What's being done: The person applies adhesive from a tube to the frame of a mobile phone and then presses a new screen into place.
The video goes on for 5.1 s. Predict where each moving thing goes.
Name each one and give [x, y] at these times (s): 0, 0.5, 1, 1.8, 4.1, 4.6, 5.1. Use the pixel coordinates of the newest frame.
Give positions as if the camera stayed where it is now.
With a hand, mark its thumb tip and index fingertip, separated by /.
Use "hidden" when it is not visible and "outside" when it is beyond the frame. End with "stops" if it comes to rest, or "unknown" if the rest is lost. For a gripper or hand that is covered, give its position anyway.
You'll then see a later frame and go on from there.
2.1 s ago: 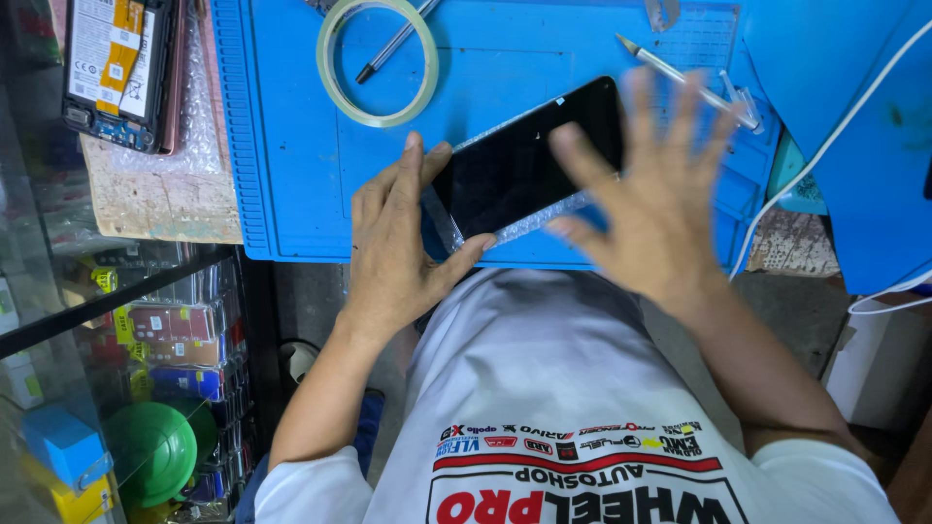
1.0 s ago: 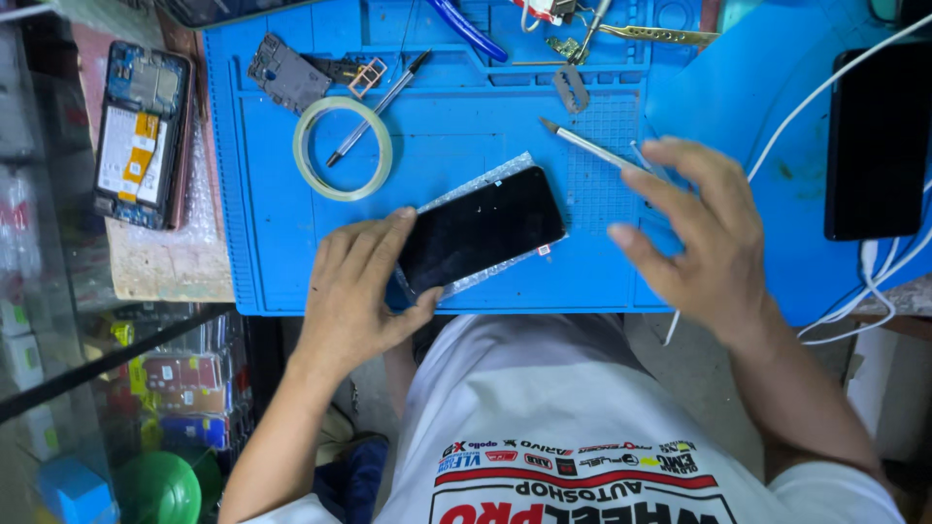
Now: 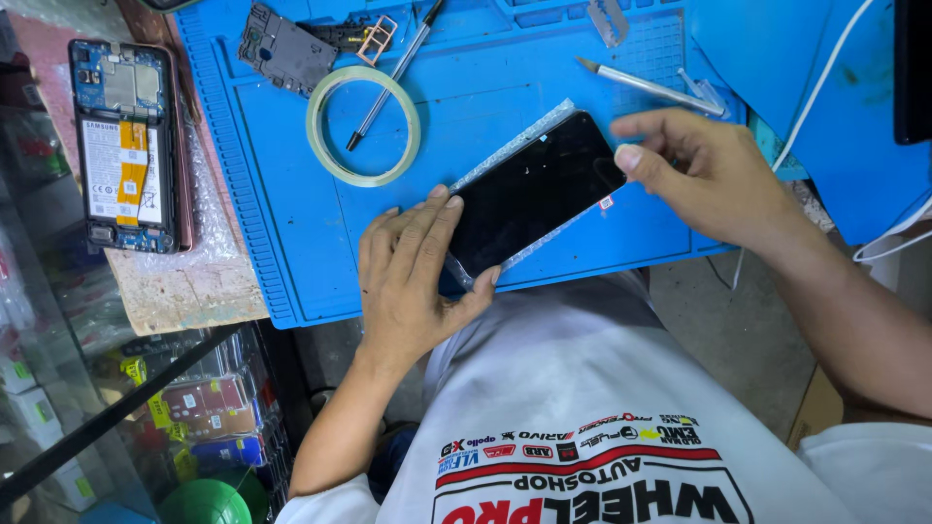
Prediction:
black phone screen: [533, 192] [544, 188] [611, 147] [645, 121] [631, 130] stops
left hand: [496, 268]/[455, 198] [497, 268]/[432, 193] [495, 271]/[396, 200] [495, 270]/[401, 196] unknown
right hand: [623, 156]/[620, 127] [634, 159]/[635, 142] [710, 93]/[710, 92] [746, 88]/[748, 78] [755, 144]/[772, 125] unknown

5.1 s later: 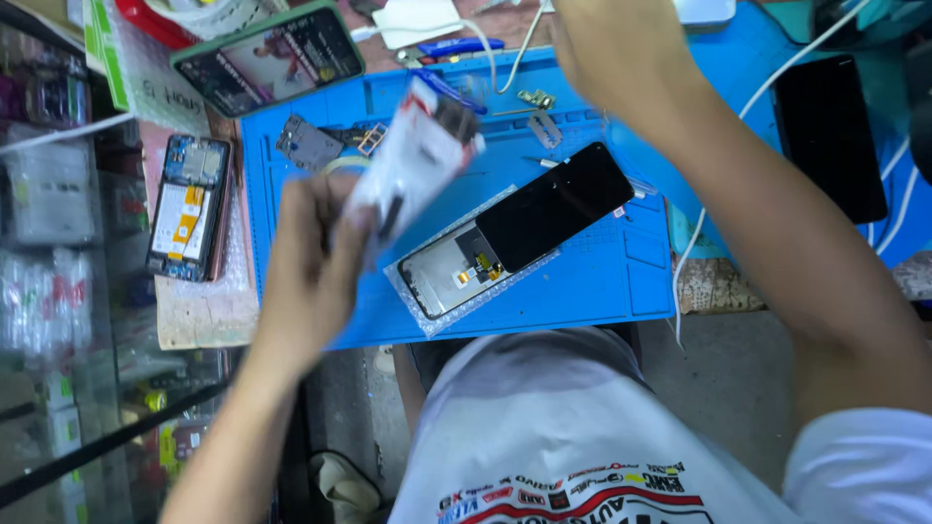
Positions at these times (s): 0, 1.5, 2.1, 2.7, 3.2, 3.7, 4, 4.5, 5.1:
white adhesive tube with binder clip: [412, 160] [545, 228] [488, 278] [486, 274] [487, 277] [487, 278] [488, 278] [491, 279] [496, 281]
left hand: [368, 212]/[356, 203] [434, 316]/[368, 272] [426, 318]/[375, 277] stops
right hand: [563, 44]/[561, 16] [586, 216]/[566, 197] [522, 290]/[516, 251] [524, 290]/[514, 251] [525, 293]/[514, 256] [526, 291]/[514, 256] [528, 292]/[516, 257] [529, 295]/[518, 258] [534, 294]/[523, 260]

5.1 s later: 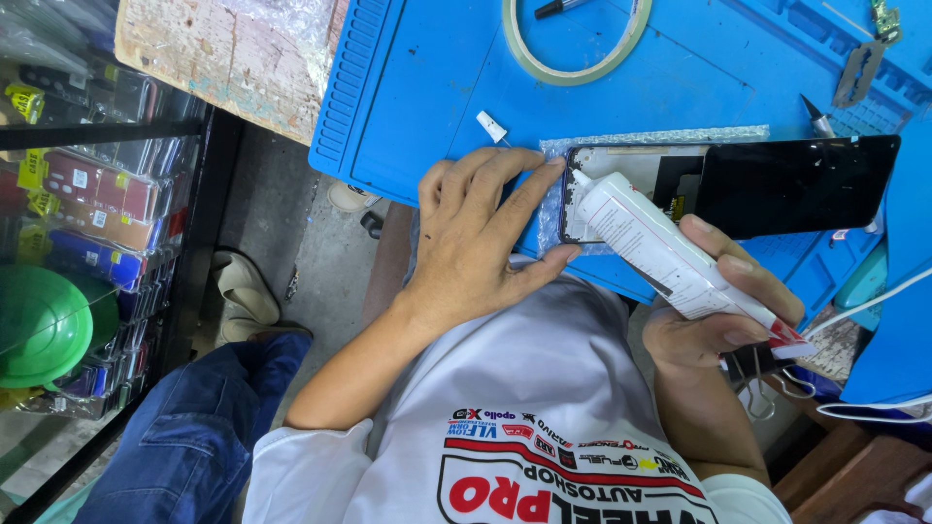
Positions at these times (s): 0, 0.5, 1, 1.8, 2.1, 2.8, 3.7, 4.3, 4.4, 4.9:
white adhesive tube with binder clip: [684, 261] [684, 263] [681, 275] [675, 294] [680, 293] [675, 298] [695, 297] [694, 298] [696, 302] [694, 308]
right hand: [750, 320]/[741, 260] [752, 329]/[741, 262] [744, 330]/[733, 272] [715, 332]/[705, 282] [741, 341]/[735, 290] [724, 343]/[714, 294] [756, 320]/[734, 281] [756, 338]/[740, 291] [756, 340]/[742, 294] [749, 343]/[740, 296]

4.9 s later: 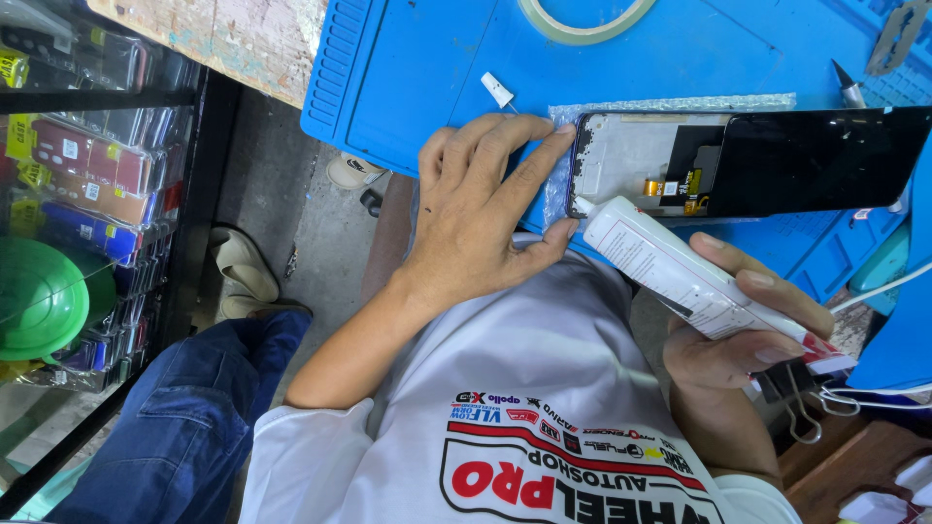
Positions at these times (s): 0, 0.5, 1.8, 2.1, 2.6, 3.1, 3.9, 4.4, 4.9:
white adhesive tube with binder clip: [703, 285] [705, 290] [725, 279] [743, 271] [779, 268] [802, 272] [790, 182] [776, 176] [784, 186]
right hand: [762, 321]/[753, 273] [750, 319]/[735, 270] [807, 295]/[794, 265] [842, 283]/[793, 246] [885, 286]/[819, 255] [906, 305]/[848, 249] [925, 218]/[867, 162] [896, 211]/[855, 155] [900, 226]/[861, 167]

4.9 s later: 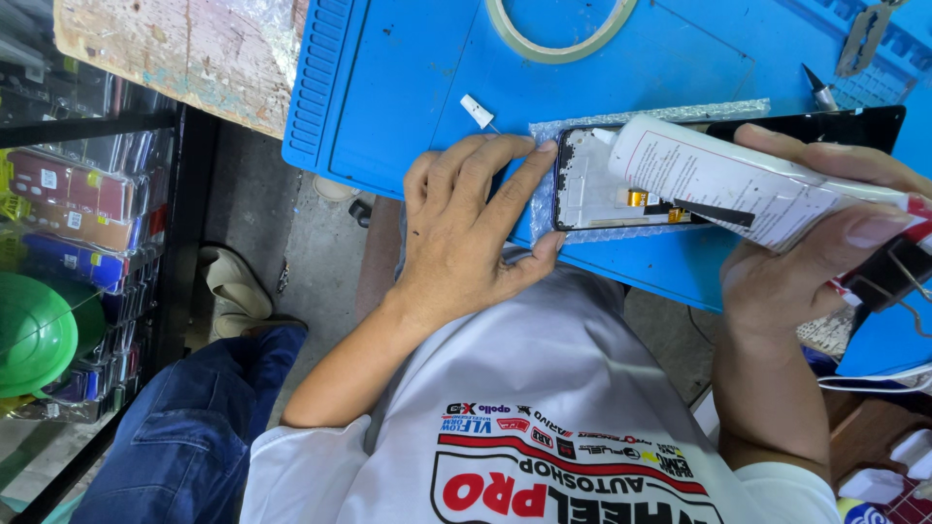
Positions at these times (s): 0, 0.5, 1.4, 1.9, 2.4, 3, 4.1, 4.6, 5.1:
black phone screen: [808, 132] [808, 132] [808, 132] [808, 132] [728, 168] [591, 229] stops
white adhesive tube with binder clip: [757, 189] [777, 190] [827, 187] outside [899, 298] [814, 227] [788, 193] [787, 192] [809, 192]
left hand: [561, 237]/[547, 152] [560, 235]/[551, 151] [555, 232]/[543, 148] [712, 261]/[790, 141] unknown
right hand: [867, 224]/[829, 168] [893, 235]/[848, 178] [928, 258]/[860, 186] outside [928, 358]/[899, 335] [931, 256]/[880, 209] [888, 215]/[842, 177] [888, 219]/[844, 180] [915, 220]/[855, 180]

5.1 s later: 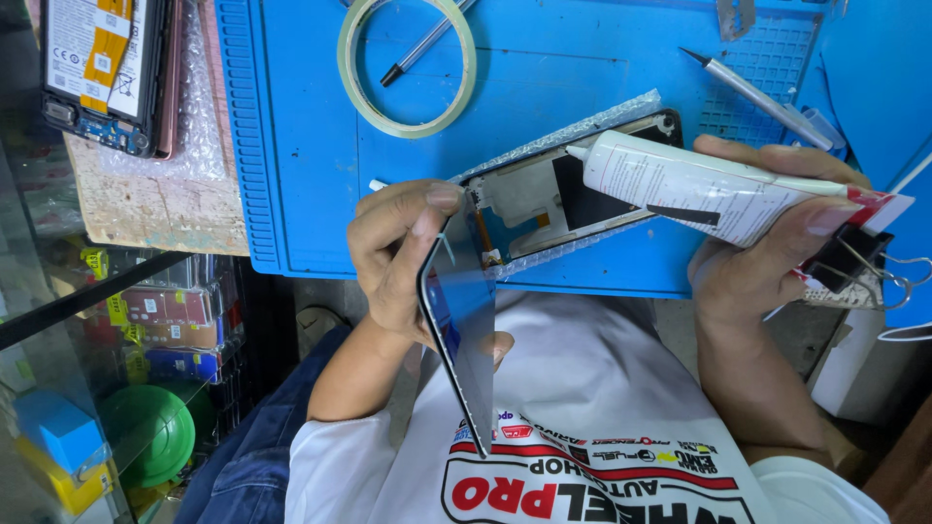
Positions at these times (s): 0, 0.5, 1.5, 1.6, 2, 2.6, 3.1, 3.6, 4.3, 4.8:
white adhesive tube with binder clip: [730, 194] [754, 192] [748, 188] [750, 188] [760, 188] [777, 184] [808, 183] [829, 177] stops
left hand: [523, 347]/[439, 217] [523, 342]/[421, 227] [522, 339]/[423, 220] [522, 340]/[423, 220] [521, 339]/[428, 219] [519, 338]/[430, 219] [471, 286]/[431, 219] [487, 300]/[425, 222] [509, 343]/[429, 214] [510, 343]/[430, 216]
right hand: [829, 211]/[782, 167] [855, 212]/[815, 167] [850, 212]/[808, 168] [851, 211]/[806, 168] [862, 219]/[818, 169] [888, 228]/[837, 169] [924, 227]/[876, 165] outside/[897, 162] outside/[897, 167] outside/[901, 168]

